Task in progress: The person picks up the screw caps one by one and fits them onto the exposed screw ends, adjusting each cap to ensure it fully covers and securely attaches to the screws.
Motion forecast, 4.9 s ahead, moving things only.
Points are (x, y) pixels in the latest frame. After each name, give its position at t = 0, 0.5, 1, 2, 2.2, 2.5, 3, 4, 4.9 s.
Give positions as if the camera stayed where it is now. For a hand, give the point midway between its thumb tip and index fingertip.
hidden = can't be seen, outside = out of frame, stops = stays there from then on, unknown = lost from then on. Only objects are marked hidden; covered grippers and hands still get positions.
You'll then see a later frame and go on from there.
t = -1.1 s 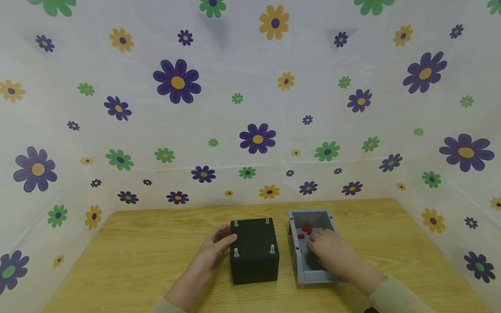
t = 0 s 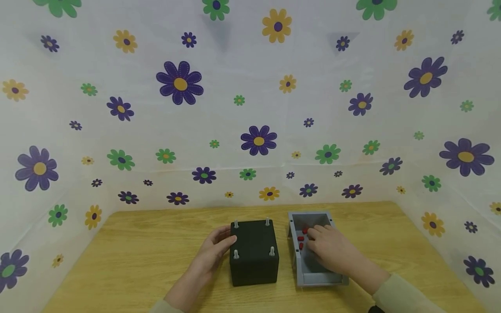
right hand: (300, 244) (299, 242) (296, 242) (289, 239) (287, 239) (284, 239) (280, 238) (271, 242) (267, 242)

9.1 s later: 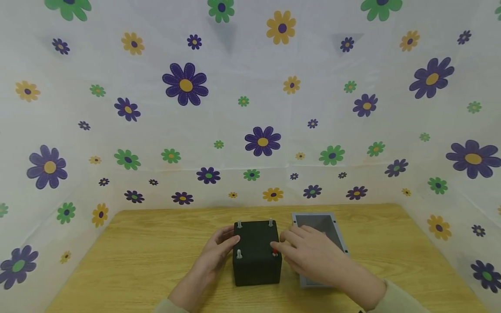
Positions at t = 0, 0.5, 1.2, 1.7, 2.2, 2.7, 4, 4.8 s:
right hand: (268, 244) (269, 245) (274, 243) (278, 240) (282, 238) (289, 241) (295, 241) (297, 239)

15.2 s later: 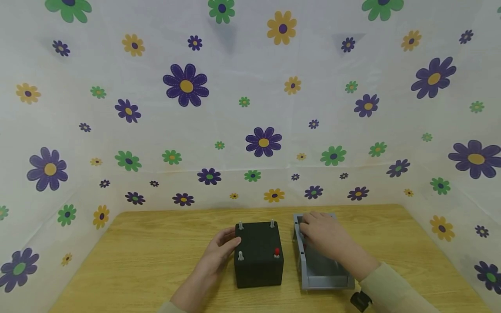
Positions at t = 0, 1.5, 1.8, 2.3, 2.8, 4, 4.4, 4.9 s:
right hand: (293, 230) (292, 229) (290, 229) (287, 228) (284, 228) (279, 225) (277, 223) (273, 222)

